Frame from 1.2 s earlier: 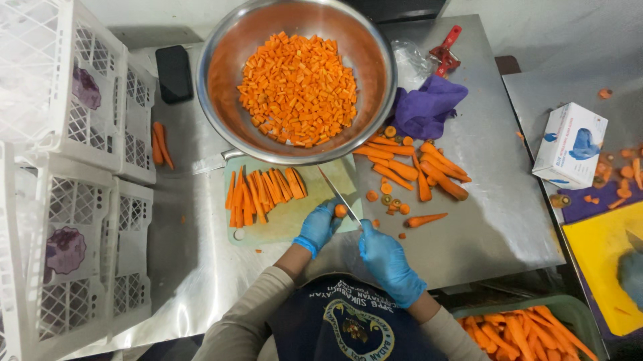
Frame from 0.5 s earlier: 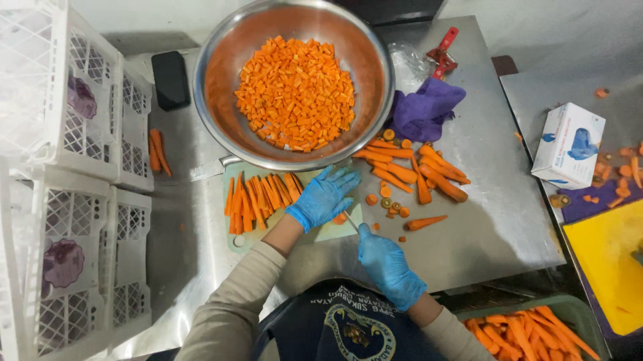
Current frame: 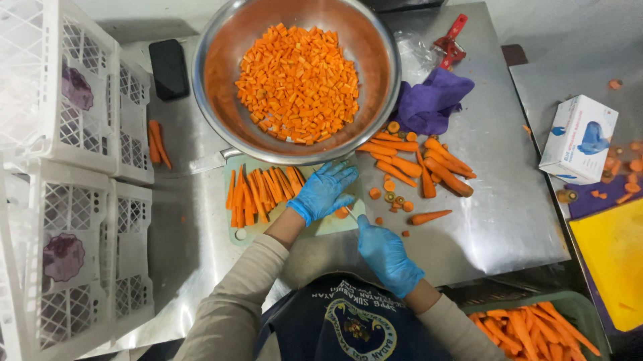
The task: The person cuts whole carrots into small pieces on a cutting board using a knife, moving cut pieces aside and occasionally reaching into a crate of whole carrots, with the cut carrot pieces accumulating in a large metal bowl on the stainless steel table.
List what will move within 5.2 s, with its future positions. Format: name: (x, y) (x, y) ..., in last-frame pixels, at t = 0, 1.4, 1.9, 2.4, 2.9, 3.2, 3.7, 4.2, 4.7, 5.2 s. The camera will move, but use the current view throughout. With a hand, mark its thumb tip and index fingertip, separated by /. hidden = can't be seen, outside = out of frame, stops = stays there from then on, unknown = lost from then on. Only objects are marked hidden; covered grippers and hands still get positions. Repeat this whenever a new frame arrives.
kitchen knife: (351, 213) (342, 202) (344, 204) (344, 211) (340, 206) (341, 211) (339, 211) (362, 207) (391, 214) (398, 207)
peeled carrot: (340, 210) (335, 210) (337, 213) (338, 216) (335, 214) (336, 213) (335, 214) (338, 212) (307, 186) (306, 182)
carrot half: hidden (371, 186) (371, 186) (371, 186) (371, 186) (371, 186) (371, 186) (371, 186) (371, 186) (383, 177)
left hand: (351, 201)/(354, 173) (338, 209)/(332, 196) (337, 213)/(319, 183) (333, 217)/(325, 184) (327, 214)/(321, 180) (324, 214)/(323, 182) (323, 217)/(320, 184) (337, 230)/(343, 202) (318, 197)/(326, 186) (368, 196)/(363, 183)
right hand: (367, 234)/(362, 218) (352, 222)/(353, 217) (355, 231)/(358, 231) (355, 235)/(353, 227) (353, 230)/(351, 219) (351, 239)/(349, 227) (347, 236)/(346, 221) (367, 233)/(373, 228) (391, 242)/(396, 239) (394, 233)/(400, 225)

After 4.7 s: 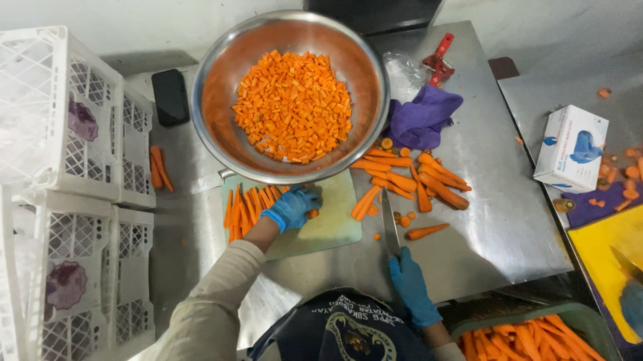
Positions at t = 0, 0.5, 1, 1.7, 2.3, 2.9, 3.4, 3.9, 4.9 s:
kitchen knife: (390, 229) (397, 221) (353, 210) (346, 210) (347, 214) (346, 211) (346, 216) (347, 213) (407, 207)
carrot half: (366, 203) (373, 196) (337, 218) (340, 215) (339, 216) (339, 216) (339, 217) (341, 216) (310, 203)
left hand: (317, 214)/(325, 203) (366, 211)/(361, 199) (343, 226)/(334, 220) (330, 221)/(325, 193) (323, 213)/(325, 191) (321, 213)/(322, 189) (324, 216)/(324, 192) (331, 219)/(326, 193) (379, 231)/(380, 226)
right hand: (391, 257)/(397, 254) (394, 248)/(400, 240) (359, 233)/(362, 221) (360, 238)/(361, 226) (359, 237)/(360, 228) (359, 234)/(358, 221) (358, 241)/(357, 223) (354, 233)/(359, 226) (401, 234)/(401, 231)

